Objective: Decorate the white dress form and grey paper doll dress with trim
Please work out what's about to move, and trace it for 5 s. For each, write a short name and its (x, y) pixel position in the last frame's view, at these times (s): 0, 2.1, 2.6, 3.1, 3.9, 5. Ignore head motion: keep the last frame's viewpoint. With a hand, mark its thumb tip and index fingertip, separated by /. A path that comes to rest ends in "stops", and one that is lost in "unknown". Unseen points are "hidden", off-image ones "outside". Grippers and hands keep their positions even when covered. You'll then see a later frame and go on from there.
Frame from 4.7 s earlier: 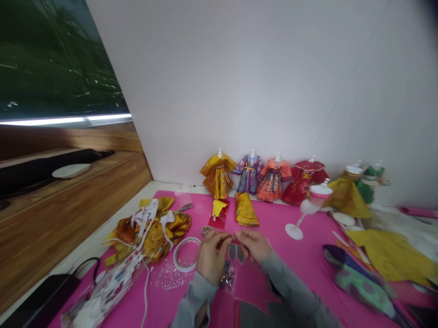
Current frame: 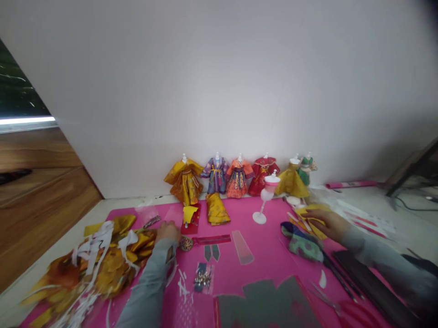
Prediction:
grey paper doll dress with pink trim: (264, 307) outside outside (285, 326) (272, 302) (283, 318)
left hand: (181, 227)/(177, 223) outside (273, 321)/(272, 297) (270, 301)/(270, 290) (239, 272)/(236, 270) (256, 287)/(259, 294)
right hand: (305, 218)/(302, 218) outside unknown

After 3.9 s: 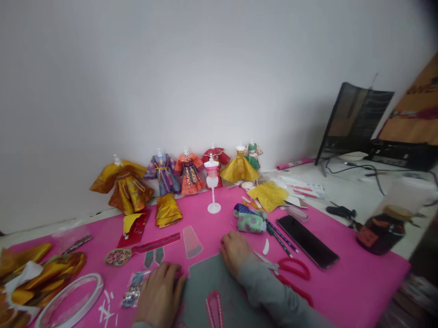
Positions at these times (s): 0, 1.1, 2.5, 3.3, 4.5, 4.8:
grey paper doll dress with pink trim: (214, 293) (210, 306) (215, 316) (218, 309) (228, 327) (226, 326)
left hand: (182, 273)/(181, 273) (186, 281)/(191, 289) (190, 279)/(190, 276) (193, 281)/(190, 267) (206, 289)/(198, 303) (204, 289)/(198, 305)
right hand: (221, 249)/(223, 245) (204, 280)/(198, 263) (210, 279)/(206, 261) (212, 276)/(207, 265) (200, 286)/(213, 286) (196, 301)/(210, 297)

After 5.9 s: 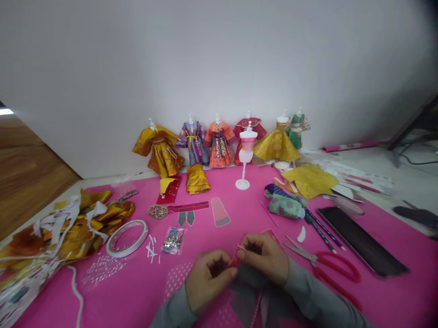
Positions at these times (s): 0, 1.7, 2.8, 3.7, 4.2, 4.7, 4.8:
grey paper doll dress with pink trim: (255, 292) (258, 281) (257, 274) (257, 262) (254, 272) (247, 273) (240, 270)
left hand: (242, 270)/(230, 277) (239, 265)/(230, 272) (235, 263)/(230, 274) (231, 260)/(229, 270) (239, 278)/(234, 261) (240, 276)/(232, 277) (231, 267)/(229, 267)

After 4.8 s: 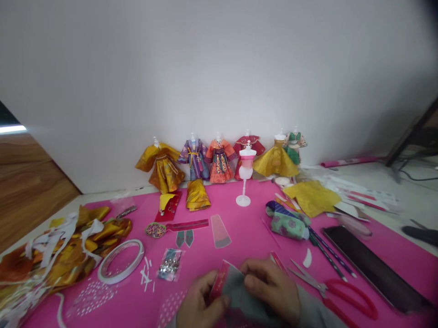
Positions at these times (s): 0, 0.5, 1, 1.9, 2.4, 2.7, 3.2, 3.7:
grey paper doll dress with pink trim: (243, 302) (237, 293) (237, 292) outside (231, 301) (239, 314) outside outside
left hand: (233, 299)/(231, 299) (209, 271)/(212, 267) (214, 267)/(208, 266) outside (180, 324)/(180, 303) (178, 311)/(177, 294) outside outside
right hand: (241, 280)/(241, 292) (251, 267)/(260, 281) (251, 274)/(252, 276) (271, 301)/(260, 287) (267, 266)/(270, 265) (280, 261)/(277, 260) (308, 325)/outside outside

